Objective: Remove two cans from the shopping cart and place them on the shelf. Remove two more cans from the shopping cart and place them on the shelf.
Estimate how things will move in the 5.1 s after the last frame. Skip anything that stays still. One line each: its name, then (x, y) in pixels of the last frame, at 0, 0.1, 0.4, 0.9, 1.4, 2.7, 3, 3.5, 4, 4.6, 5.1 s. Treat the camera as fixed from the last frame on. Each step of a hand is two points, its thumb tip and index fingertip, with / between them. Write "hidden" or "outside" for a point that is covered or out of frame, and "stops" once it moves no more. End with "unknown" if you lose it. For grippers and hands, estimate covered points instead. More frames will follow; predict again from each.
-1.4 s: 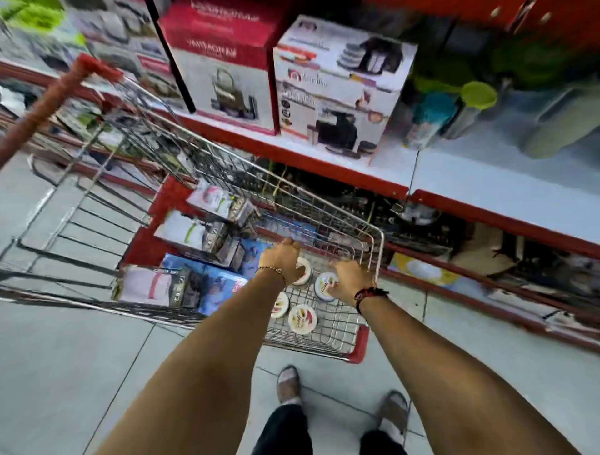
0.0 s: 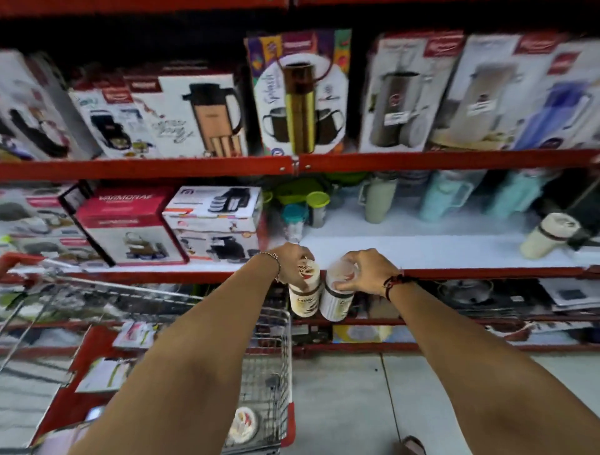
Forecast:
cream can with brown band: (305, 291) (323, 283) (408, 255) (464, 241) (467, 235) stops
pale grey can with dark band: (337, 293) (359, 285) (447, 250) (501, 233) stops
cream can with brown band: (209, 421) (209, 421) (209, 421) (209, 421) (209, 421) (209, 421) (217, 422) (214, 406) (235, 321) (361, 238) (369, 242)
cream can with brown band: (243, 425) (243, 425) (243, 425) (243, 425) (243, 425) (243, 425) (241, 427) (247, 409) (269, 318) (392, 236) (395, 237)
left hand: (305, 288)/(310, 261) (331, 279)/(336, 252) (415, 252)/(418, 227) (478, 234)/(479, 214) (484, 220)/(475, 198) (217, 409)/(214, 382) (208, 441)/(216, 401) (209, 423)/(214, 392) (240, 329)/(244, 298) (356, 240)/(365, 218) (375, 245)/(370, 216)
right hand: (331, 288)/(342, 266) (359, 276)/(369, 259) (444, 244)/(452, 225) (501, 228)/(512, 220) (509, 204)/(518, 192) (226, 409)/(232, 387) (231, 447)/(237, 408) (237, 428)/(241, 385) (260, 334)/(270, 298) (388, 239)/(399, 217) (395, 234)/(400, 214)

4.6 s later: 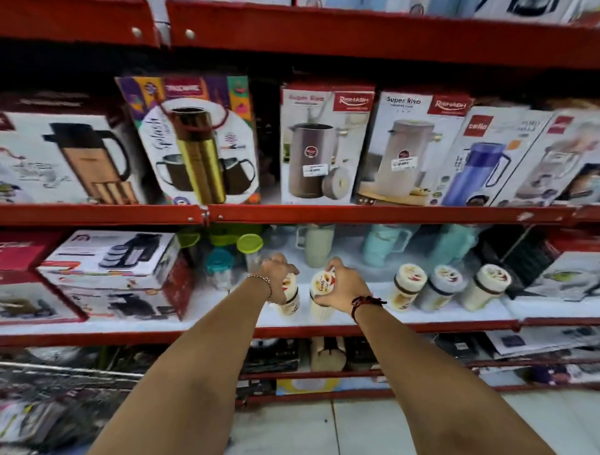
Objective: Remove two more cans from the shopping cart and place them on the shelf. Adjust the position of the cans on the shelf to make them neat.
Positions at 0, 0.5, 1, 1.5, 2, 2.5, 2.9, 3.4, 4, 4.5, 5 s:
cream can with brown band: (289, 295) (301, 295) (295, 289) (295, 289) (295, 289) (295, 289) (295, 289) (300, 294) (289, 293) stops
left hand: (280, 299)/(295, 271) (305, 302)/(304, 266) (368, 288)/(360, 248) (428, 291)/(409, 260) (412, 292)/(399, 265) (412, 279)/(392, 254) (364, 255)/(345, 239) (305, 295)/(301, 270) (282, 289)/(301, 275) (299, 289)/(293, 267) (306, 287)/(291, 267)
right hand: (312, 302)/(327, 274) (326, 291)/(335, 265) (380, 267)/(387, 249) (444, 288)/(431, 270) (459, 288)/(439, 270) (440, 271)/(438, 253) (395, 256)/(394, 244) (339, 291)/(327, 267) (324, 287)/(334, 265) (327, 287)/(338, 266) (329, 286)/(340, 267)

